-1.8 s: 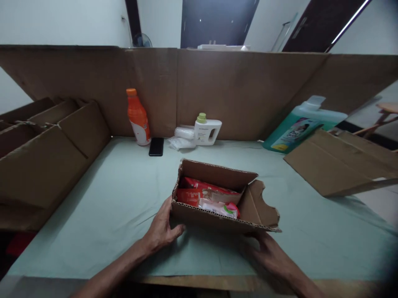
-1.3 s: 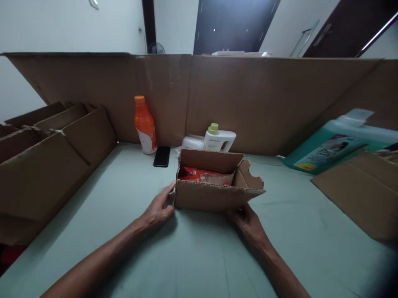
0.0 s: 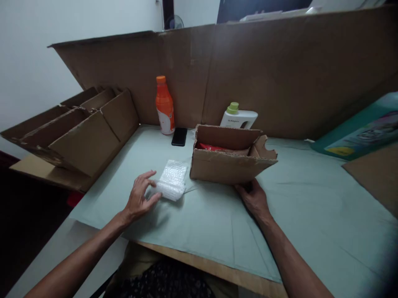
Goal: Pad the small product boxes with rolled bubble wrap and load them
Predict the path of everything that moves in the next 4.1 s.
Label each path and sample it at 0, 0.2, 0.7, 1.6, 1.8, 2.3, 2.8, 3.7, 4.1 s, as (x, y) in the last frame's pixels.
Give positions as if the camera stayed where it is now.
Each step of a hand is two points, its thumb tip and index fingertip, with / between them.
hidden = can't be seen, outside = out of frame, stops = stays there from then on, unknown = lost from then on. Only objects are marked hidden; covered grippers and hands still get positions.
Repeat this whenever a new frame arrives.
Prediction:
small cardboard box with red packets: (226, 157) (227, 157) (218, 148) stops
bubble wrap strip: (171, 181) (171, 188) (170, 190) (159, 196) (157, 200) (151, 211) (173, 205) (188, 205) (182, 201)
left hand: (159, 192)/(156, 188) (179, 176)/(178, 160) (179, 165)/(183, 152) (138, 219)/(149, 215) (135, 231)/(143, 228) (128, 235)/(136, 232) (137, 217)/(138, 220) (165, 216)/(171, 215) (162, 218)/(165, 219)
right hand: (236, 183)/(240, 177) (238, 183)/(241, 177) (233, 175)/(233, 170) (174, 180)/(174, 171) (173, 182)/(173, 179) (171, 182)/(171, 178) (218, 201)/(225, 203) (214, 173)/(213, 171) (186, 223)/(185, 207)

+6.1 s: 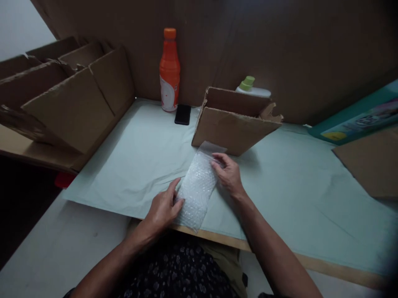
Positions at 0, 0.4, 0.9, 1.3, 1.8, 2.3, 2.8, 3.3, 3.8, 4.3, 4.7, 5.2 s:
bubble wrap strip: (198, 186) (200, 185) (206, 197) (205, 197) (206, 198) (204, 196) (207, 190) (206, 186) (207, 185) (205, 192) (203, 189) (203, 195)
left hand: (182, 200)/(180, 178) (182, 192)/(184, 182) (188, 216)/(193, 205) (179, 221)/(190, 213) (195, 210)/(202, 195) (193, 205)/(198, 194) (193, 199)/(193, 185) (193, 197)/(191, 179) (198, 212)/(203, 199) (193, 209)/(198, 206) (195, 205)/(198, 200) (193, 213)/(199, 208)
right hand: (211, 161)/(210, 156) (210, 166)/(207, 161) (205, 179)/(201, 176) (223, 211)/(211, 200) (221, 231)/(211, 227) (221, 241)/(209, 237) (225, 196)/(224, 187) (211, 225)/(205, 214) (213, 216)/(205, 213) (222, 217)/(217, 212) (210, 220)/(204, 214) (213, 215)/(207, 208)

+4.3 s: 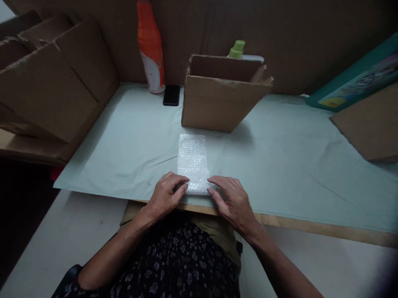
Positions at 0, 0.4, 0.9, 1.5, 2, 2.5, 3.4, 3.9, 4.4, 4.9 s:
bubble wrap strip: (193, 166) (192, 164) (192, 168) (193, 178) (194, 167) (200, 182) (304, 104) (216, 94) (233, 76) (215, 94)
left hand: (185, 184)/(189, 182) (186, 181)/(189, 177) (184, 188)/(190, 183) (187, 195)/(192, 183) (183, 171)/(181, 159) (196, 184)/(190, 165) (204, 110)/(215, 107) (206, 104)/(216, 101) (203, 84)/(207, 63) (212, 94)/(199, 82)
right hand: (212, 189)/(207, 184) (202, 193)/(195, 188) (204, 188)/(198, 182) (202, 195)/(197, 186) (201, 180)/(196, 169) (204, 189)/(203, 169) (300, 130)/(301, 123) (227, 102)/(223, 106) (264, 73)/(260, 74) (242, 106)/(244, 106)

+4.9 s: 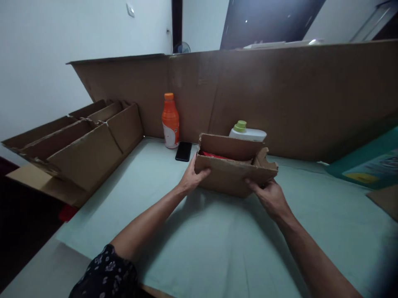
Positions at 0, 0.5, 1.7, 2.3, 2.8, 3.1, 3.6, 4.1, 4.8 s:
small cardboard box with red packets: (231, 166) (201, 181) (141, 146) (142, 133) (141, 134) (141, 133) (140, 133) (138, 137) (138, 137)
bubble wrap strip: (215, 175) (199, 187) (143, 143) hidden hidden hidden hidden hidden hidden
cardboard box with purple and white packs: (386, 201) (386, 201) (386, 201) (386, 201) (386, 201) (386, 201) (386, 201) (386, 201) outside
left hand: (213, 169)/(204, 153) (173, 203)/(161, 179) (140, 172)/(124, 160) (140, 154)/(133, 149) (140, 154)/(134, 150) stops
right hand: (245, 181)/(248, 177) (222, 205)/(224, 193) (152, 162)/(156, 154) (144, 160)/(149, 148) (147, 161)/(147, 150) (148, 162)/(148, 150) (148, 162)/(147, 152) (149, 221)/(151, 205) outside

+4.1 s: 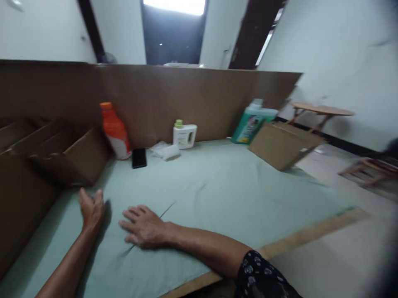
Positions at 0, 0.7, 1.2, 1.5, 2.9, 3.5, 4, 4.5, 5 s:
cardboard box with purple and white packs: (284, 145) (295, 147) (283, 152) (243, 172) (191, 171) (190, 172) (185, 174) (181, 175) (180, 174)
bubble wrap strip: (170, 151) (170, 151) (170, 151) (170, 151) hidden (217, 150) (236, 174) (236, 174) (233, 178)
right hand: (124, 240)/(121, 222) (299, 139)/(309, 136) (284, 150)/(282, 147) (259, 175)/(253, 175) unknown

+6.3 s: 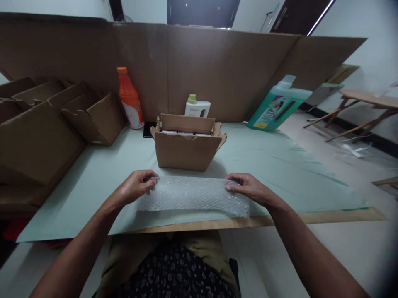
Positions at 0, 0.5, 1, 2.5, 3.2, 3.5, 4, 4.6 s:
cardboard box with purple and white packs: (187, 143) (187, 143) (188, 139) (191, 135) stops
bubble wrap strip: (193, 195) (186, 190) (191, 192) (191, 191) (206, 187) (189, 187) stops
left hand: (157, 182)/(160, 182) (171, 197)/(176, 185) (164, 156)/(156, 148) (148, 194)/(148, 184) (164, 184)/(163, 175) (182, 184)/(176, 176) (171, 189)/(167, 172) (183, 200)/(185, 185)
right hand: (224, 186)/(224, 186) (208, 194)/(201, 186) (205, 164)/(206, 152) (237, 190)/(237, 186) (240, 177)/(247, 166) (187, 194)/(187, 174) (200, 191)/(195, 187) (195, 195)/(188, 186)

